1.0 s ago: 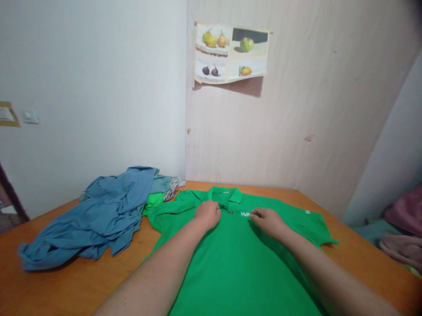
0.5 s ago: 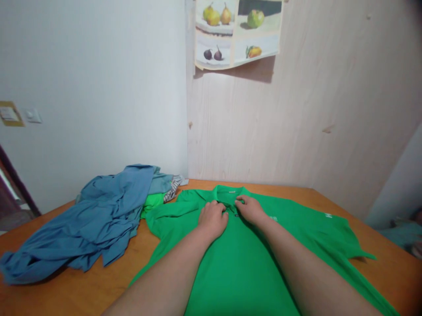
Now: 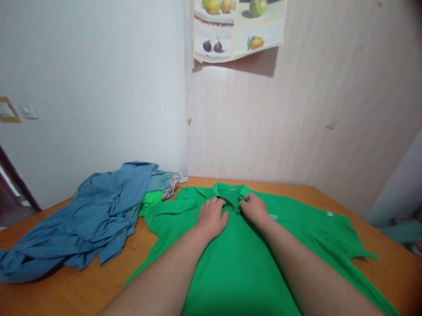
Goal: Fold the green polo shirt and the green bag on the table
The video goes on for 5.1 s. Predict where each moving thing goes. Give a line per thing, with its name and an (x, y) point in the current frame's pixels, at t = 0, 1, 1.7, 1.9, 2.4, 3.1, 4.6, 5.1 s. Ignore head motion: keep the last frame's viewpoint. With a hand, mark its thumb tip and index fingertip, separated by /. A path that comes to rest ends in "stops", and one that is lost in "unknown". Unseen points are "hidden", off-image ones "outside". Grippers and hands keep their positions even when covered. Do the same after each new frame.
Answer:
green polo shirt: (236, 262) (238, 260) (241, 260) (241, 260) (247, 257) (244, 263) (242, 264) (241, 266)
left hand: (227, 213)/(226, 206) (235, 206)/(233, 204) (235, 207)/(234, 202) (234, 206)/(234, 202) (236, 209)/(233, 204) (232, 206)/(231, 203) (232, 208)/(232, 190) (237, 208)/(233, 192)
right hand: (242, 203)/(243, 200) (244, 201)/(246, 199) (239, 203)/(236, 203) (241, 205)/(238, 207) (239, 210)/(235, 206) (241, 206)/(238, 204) (242, 203)/(239, 192) (240, 205)/(236, 192)

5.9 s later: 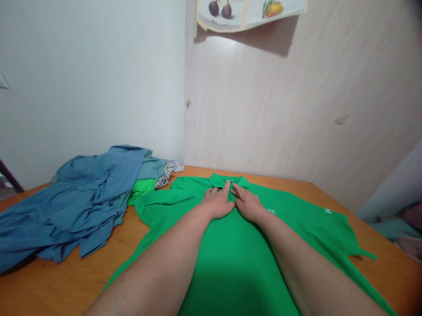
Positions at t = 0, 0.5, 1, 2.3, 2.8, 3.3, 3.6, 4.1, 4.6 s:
left hand: (234, 203)/(229, 183) (227, 198)/(233, 194) (229, 200)/(233, 200) (224, 195)/(228, 195) (226, 199)/(228, 198) (229, 199)/(229, 196) (227, 199)/(229, 195) (236, 201)/(236, 196) (234, 203)/(232, 199)
right hand: (237, 200)/(232, 185) (232, 199)/(232, 185) (240, 195)/(235, 189) (237, 195)/(232, 193) (236, 197)/(233, 195) (234, 198)/(230, 194) (231, 198)/(231, 194) (240, 194)/(234, 190) (237, 198)/(230, 195)

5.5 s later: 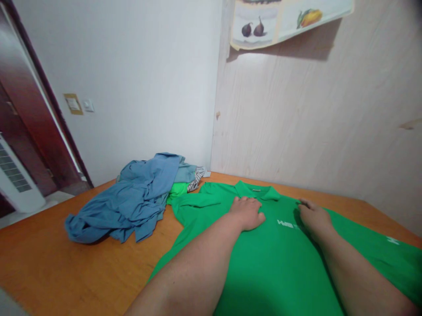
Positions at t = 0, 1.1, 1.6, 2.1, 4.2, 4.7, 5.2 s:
green polo shirt: (270, 268) (262, 268) (255, 270) (248, 274) hidden hidden hidden
left hand: (262, 215)/(262, 207) (258, 210)/(259, 206) (210, 183)/(211, 186) (195, 193)/(192, 196) unknown

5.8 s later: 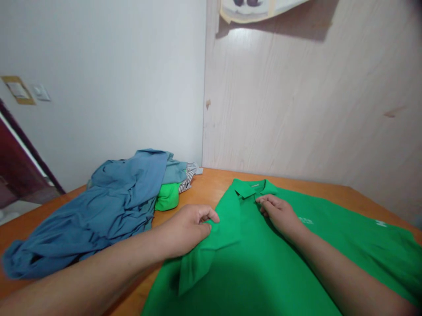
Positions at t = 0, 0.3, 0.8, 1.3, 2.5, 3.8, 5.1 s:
green polo shirt: (265, 265) hidden hidden outside (290, 252) (320, 279) (320, 279)
left hand: (210, 230)/(218, 224) (186, 189)/(197, 188) (195, 186)/(199, 183) (208, 195)/(200, 193) (223, 184)/(224, 185) (227, 186)/(217, 180) (254, 200)/(257, 196)

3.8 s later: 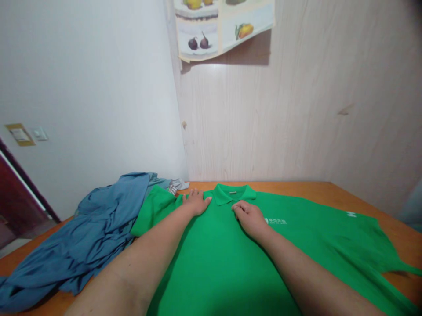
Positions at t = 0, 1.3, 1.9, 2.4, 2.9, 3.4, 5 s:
left hand: (211, 198)/(204, 192) (234, 208)/(238, 204) (239, 215)/(240, 214) (240, 214)/(240, 213) (247, 219)/(240, 212) stops
right hand: (235, 206)/(234, 213) (240, 211)/(234, 209) (288, 190)/(287, 190) (292, 192)/(291, 192) (290, 192)/(290, 193) (285, 191)/(285, 194) unknown

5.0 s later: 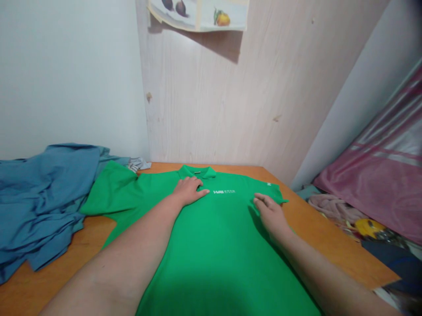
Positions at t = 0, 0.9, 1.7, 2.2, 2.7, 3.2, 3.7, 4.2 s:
left hand: (209, 192)/(203, 188) (209, 193)/(202, 189) (205, 192)/(197, 190) (160, 199)/(160, 203) (128, 227)/(130, 220) (166, 255)/(159, 228) (140, 263)/(138, 236) (147, 280)/(148, 243)

